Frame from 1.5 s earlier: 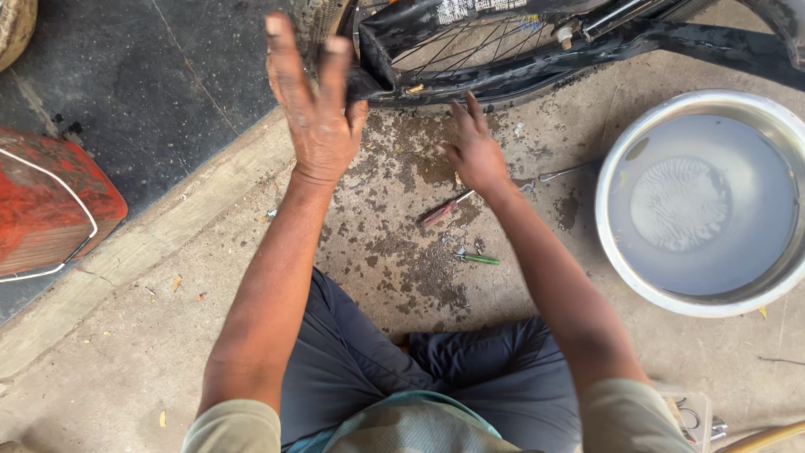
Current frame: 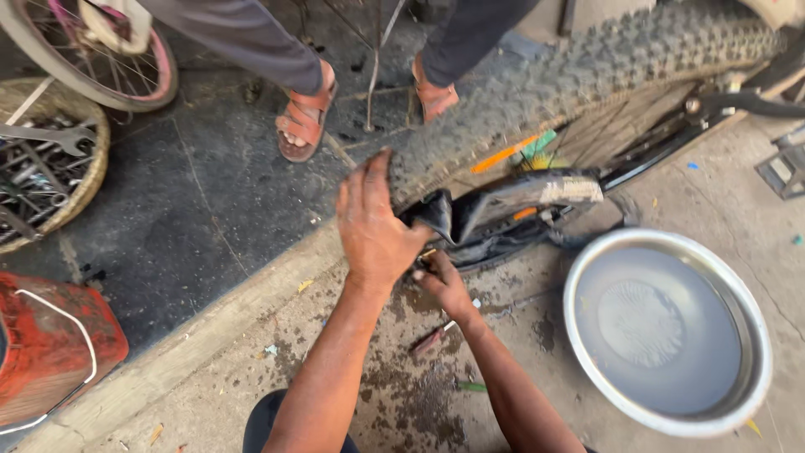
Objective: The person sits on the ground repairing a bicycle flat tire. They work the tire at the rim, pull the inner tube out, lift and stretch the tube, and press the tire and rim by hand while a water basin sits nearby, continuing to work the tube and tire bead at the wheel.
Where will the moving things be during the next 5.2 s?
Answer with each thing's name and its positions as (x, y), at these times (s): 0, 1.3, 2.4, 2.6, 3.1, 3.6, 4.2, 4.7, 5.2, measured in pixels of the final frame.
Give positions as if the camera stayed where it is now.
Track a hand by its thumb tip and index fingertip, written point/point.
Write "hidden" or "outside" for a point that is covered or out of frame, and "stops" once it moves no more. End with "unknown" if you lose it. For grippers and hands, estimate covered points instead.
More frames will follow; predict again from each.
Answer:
bicycle wheel with wide knobby tire: (553, 132) (509, 147) (392, 218) (404, 223) (396, 221) (417, 217) (451, 203) (471, 195) (451, 236)
black rubber inner tube: (503, 201) (492, 182) (532, 250) (532, 250) (468, 256) (489, 245) (498, 255) (584, 367) (652, 384)
left hand: (438, 205)/(383, 149) (392, 225)/(363, 172) (388, 254)/(340, 211) (367, 265)/(314, 230) (361, 269)/(302, 256) (371, 292)/(308, 249) (371, 285)/(320, 234) (394, 283)/(338, 237) (396, 272)/(351, 238)
right hand: (411, 273)/(412, 262) (418, 219)/(413, 205) (511, 246)/(424, 220) (448, 263)/(415, 239) (380, 280)/(387, 272) (412, 264)/(419, 265) (444, 249)/(441, 247) outside/(720, 447) outside

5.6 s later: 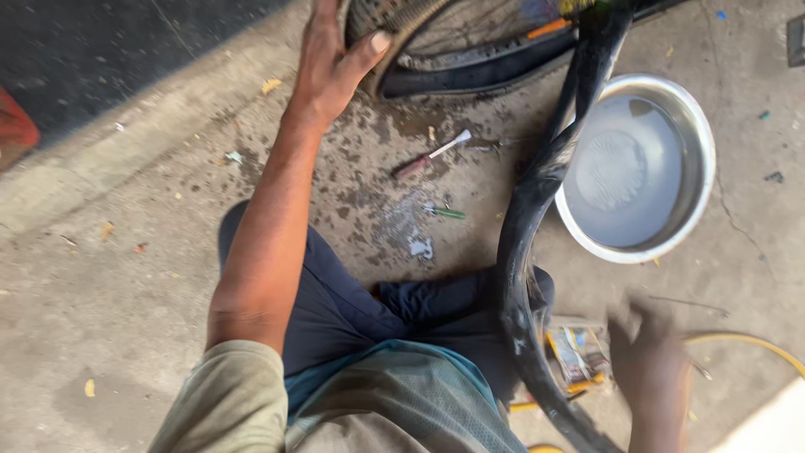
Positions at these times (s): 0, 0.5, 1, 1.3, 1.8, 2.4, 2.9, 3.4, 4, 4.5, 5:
bicycle wheel with wide knobby tire: (465, 31) (521, 1) outside outside outside outside outside outside outside outside outside
black rubber inner tube: (528, 220) (572, 147) stops
left hand: (390, 62)/outside (386, 47)/outside (385, 56)/outside (371, 75)/(338, 6) outside outside outside (541, 17)/outside (367, 70)/(314, 11) (362, 66)/(308, 8) (374, 92)/(332, 37)
right hand: (616, 320)/(634, 304) (379, 125)/(387, 97) (397, 99)/(393, 84) (418, 117)/(432, 103) (387, 78)/(381, 67) (400, 122)/(418, 108) (359, 107)/(364, 75) (431, 143)/(441, 96) (699, 114)/(774, 99) outside (758, 17)/(701, 2)

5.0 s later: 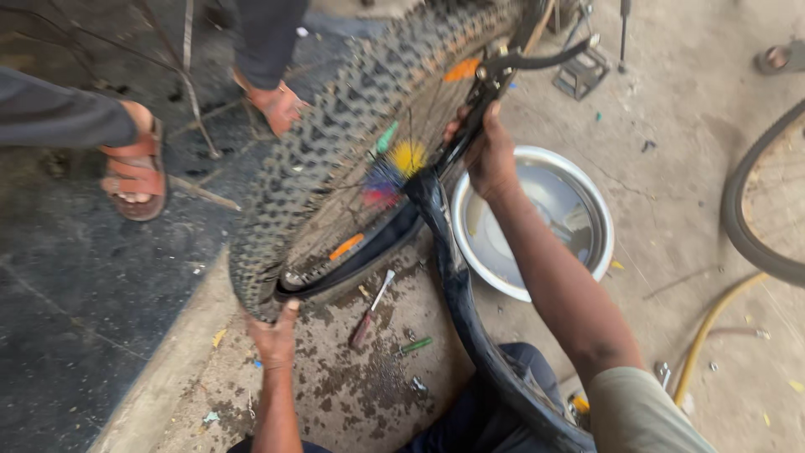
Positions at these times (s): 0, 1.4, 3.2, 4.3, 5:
bicycle wheel with wide knobby tire: (371, 164) (367, 178) (375, 169) (378, 181) (347, 167)
left hand: (297, 295)/(247, 277) (302, 149)/(311, 149) (318, 167)/(329, 163) (297, 204)/(272, 174) (280, 298)/(206, 299)
right hand: (497, 109)/(462, 118) (404, 145)/(357, 142) (366, 227)/(344, 239) (329, 332)/(323, 288) (361, 261)/(371, 257)

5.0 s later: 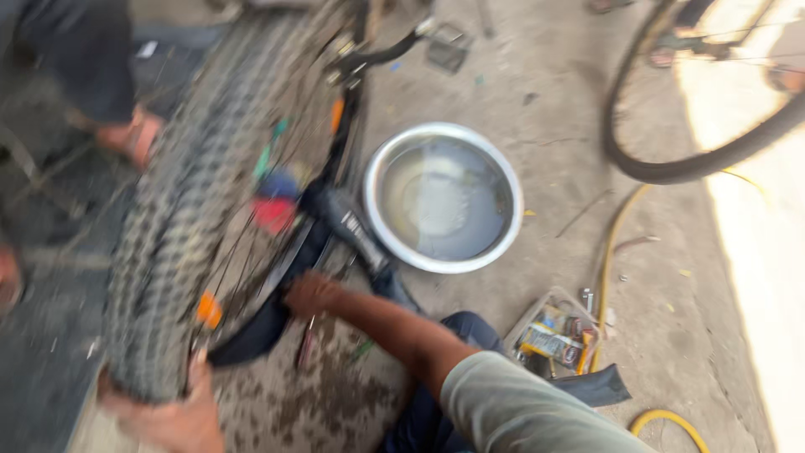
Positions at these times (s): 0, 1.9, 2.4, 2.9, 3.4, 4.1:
bicycle wheel with wide knobby tire: (239, 189) hidden hidden hidden (250, 235) (266, 221)
right hand: (286, 282)/(296, 273) (373, 101)/(349, 118) (379, 151)/(372, 152) (349, 146)/(296, 147) (238, 365)/(218, 355) (259, 381)/(269, 357)

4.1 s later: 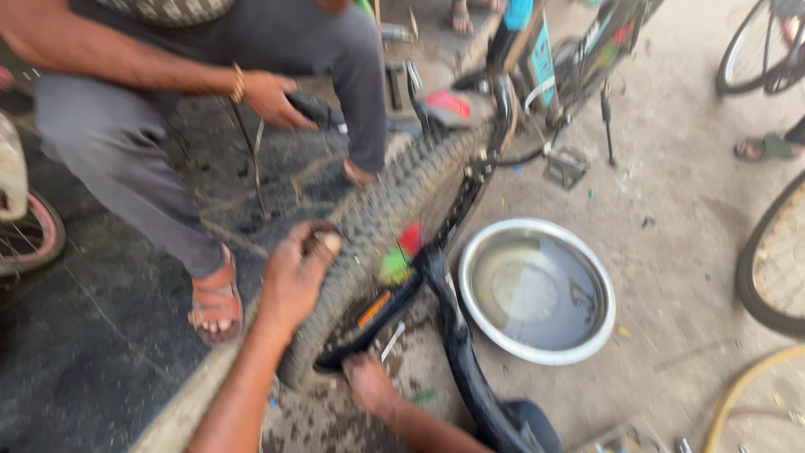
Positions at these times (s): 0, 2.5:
bicycle wheel with wide knobby tire: (384, 252) (403, 274)
right hand: (329, 384)/(343, 368) (363, 360)/(354, 334)

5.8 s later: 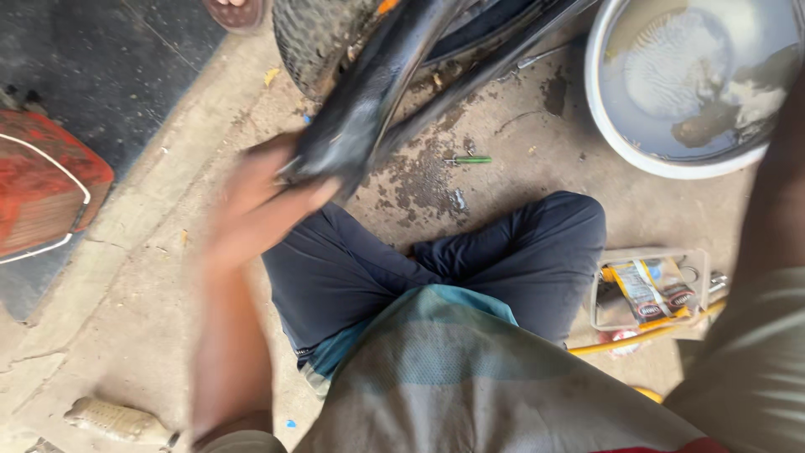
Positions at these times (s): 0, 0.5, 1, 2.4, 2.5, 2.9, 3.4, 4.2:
black rubber inner tube: (377, 94) (440, 60) (460, 21) (579, 7) stops
yellow air hose: (654, 335) (654, 335) (749, 338) outside outside outside outside outside
left hand: (322, 190)/(307, 147) (380, 121)/(364, 102) (392, 145)/(383, 116) (527, 179)/(543, 177) (512, 204)/(529, 205) (494, 233)/(513, 231) (519, 229)/(538, 223) (523, 235)/(535, 230)

